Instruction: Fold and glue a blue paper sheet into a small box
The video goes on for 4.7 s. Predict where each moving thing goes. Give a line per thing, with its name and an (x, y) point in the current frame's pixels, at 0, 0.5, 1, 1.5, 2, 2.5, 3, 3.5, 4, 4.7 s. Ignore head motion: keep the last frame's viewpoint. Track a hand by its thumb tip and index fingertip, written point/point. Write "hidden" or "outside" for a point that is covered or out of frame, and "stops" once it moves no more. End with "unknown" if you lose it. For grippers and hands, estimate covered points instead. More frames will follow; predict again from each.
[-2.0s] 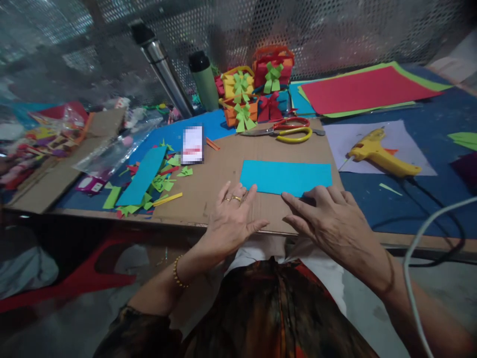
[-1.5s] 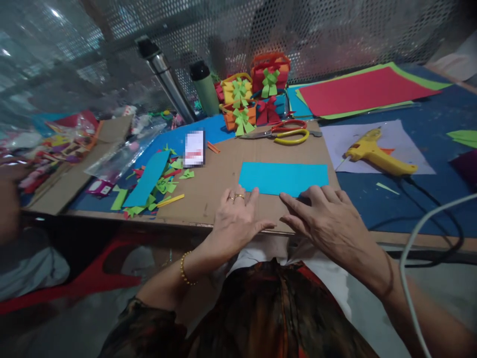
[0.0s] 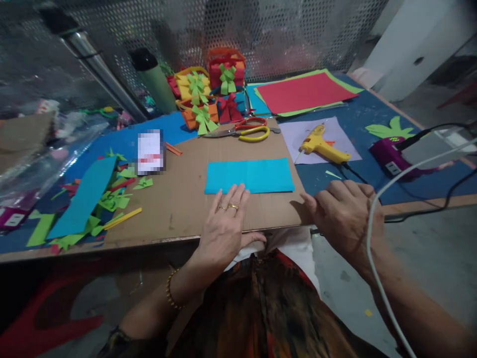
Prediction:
left hand: (267, 236)/(248, 190) (264, 239)/(252, 191) (250, 240)/(227, 192) (252, 236)/(217, 187) (269, 240)/(255, 191) (271, 236)/(257, 189) (269, 235)/(257, 191) (252, 239)/(228, 189) (239, 225)/(219, 192) (259, 232)/(230, 187)
right hand: (298, 193)/(312, 207) (256, 214)/(262, 192) (254, 212)/(258, 192) (253, 214)/(260, 191) (253, 210)/(264, 192) (290, 205)/(301, 197) (259, 219)/(265, 192) (262, 218)/(266, 191) (265, 218)/(269, 191) (267, 219)/(270, 191)

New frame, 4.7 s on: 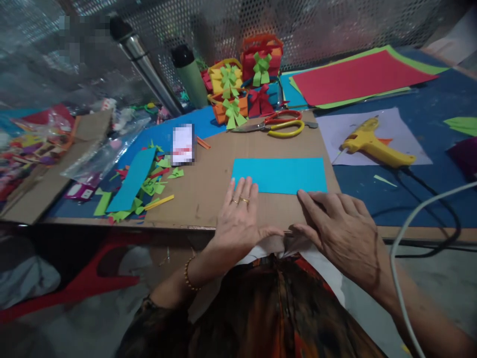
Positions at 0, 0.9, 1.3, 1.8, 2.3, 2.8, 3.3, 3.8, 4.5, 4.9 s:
folded blue paper sheet: (279, 176) (278, 173) (275, 172) (264, 175) (260, 172) (257, 172) (259, 173) (257, 171) stops
left hand: (284, 234)/(256, 184) (304, 251)/(293, 189) (296, 243)/(291, 191) (292, 248)/(284, 195) (289, 247)/(283, 195) (291, 249)/(283, 195) (288, 246)/(283, 195) (285, 246)/(283, 195) (290, 247)/(283, 194) (289, 242)/(282, 194)
right hand: (294, 222)/(300, 193) (301, 220)/(309, 193) (334, 199)/(328, 196) (308, 200)/(308, 202) (294, 185)/(297, 188) (290, 201)/(284, 195) (290, 198)/(290, 199) (288, 188)/(294, 187) (284, 178)/(295, 183) (285, 179)/(294, 182)

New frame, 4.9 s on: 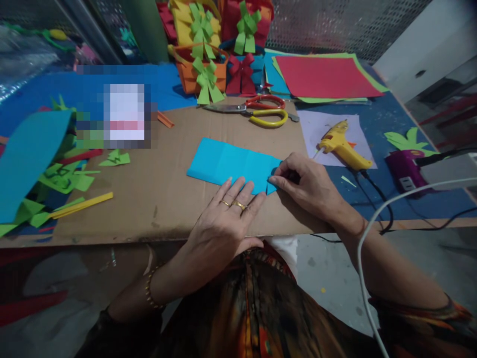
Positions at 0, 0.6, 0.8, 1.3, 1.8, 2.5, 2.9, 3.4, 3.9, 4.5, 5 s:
left hand: (267, 243)/(264, 194) (264, 244)/(267, 194) (265, 243)/(267, 190) (261, 242)/(267, 194) (263, 243)/(263, 191) (263, 241)/(264, 193) (261, 239)/(263, 192) (259, 240)/(267, 192) (262, 233)/(265, 191) stops
right hand: (268, 177)/(275, 180) (270, 177)/(276, 179) (269, 177)/(275, 181) (268, 177)/(276, 181) (267, 176)/(275, 181) (268, 179)/(274, 180) (269, 179)/(274, 179) (268, 180)/(273, 179) (269, 179)/(273, 178) (271, 206)/(275, 186) (270, 205)/(272, 183)

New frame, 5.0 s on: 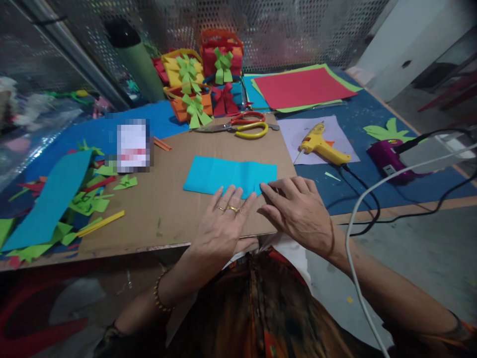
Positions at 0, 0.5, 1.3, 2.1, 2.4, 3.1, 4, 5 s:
right hand: (259, 207)/(259, 187) (257, 208)/(258, 186) (257, 208)/(256, 186) (266, 205)/(261, 188) (281, 202)/(271, 182) (259, 220)/(255, 196) (252, 224)/(250, 192) (274, 184)/(278, 189)

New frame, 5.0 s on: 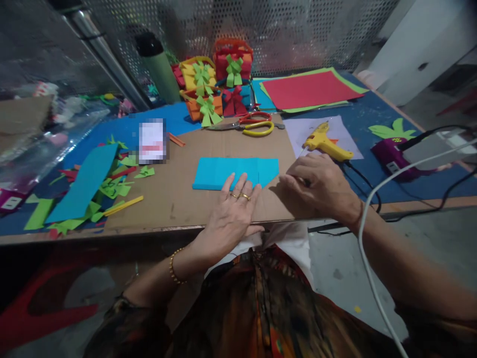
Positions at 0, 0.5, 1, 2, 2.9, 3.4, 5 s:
folded blue paper sheet: (236, 174) (235, 173) (235, 173) (239, 171) (246, 170) (245, 170) (242, 177)
left hand: (264, 226)/(261, 187) (263, 224)/(260, 185) (261, 224)/(259, 185) (265, 179)/(252, 181) (259, 185)/(255, 189) (253, 188)/(246, 186) (217, 203)/(227, 188)
right hand: (278, 175)/(282, 181) (270, 178)/(279, 181) (282, 168)/(287, 176) (279, 185)/(268, 184) (274, 185)/(269, 185) (275, 183)/(270, 185) (280, 175)/(273, 168)

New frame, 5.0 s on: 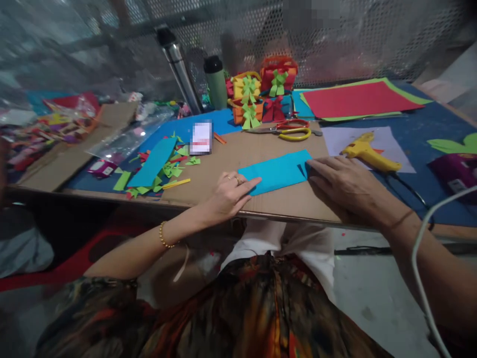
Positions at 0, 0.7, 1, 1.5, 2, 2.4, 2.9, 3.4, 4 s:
folded blue paper sheet: (274, 173) (261, 176) (262, 179) (269, 176) stops
left hand: (248, 193)/(258, 182) (256, 212)/(260, 198) (252, 208)/(260, 203) (254, 197)/(255, 203) (252, 191)/(250, 199) (251, 191)/(252, 197) (252, 190)/(252, 195) (251, 191)/(253, 191) (256, 191)/(254, 195)
right hand: (313, 176)/(305, 169) (262, 218)/(264, 195) (262, 213)/(263, 199) (268, 216)/(267, 203) (269, 217)/(265, 201) (269, 215)/(265, 200) stops

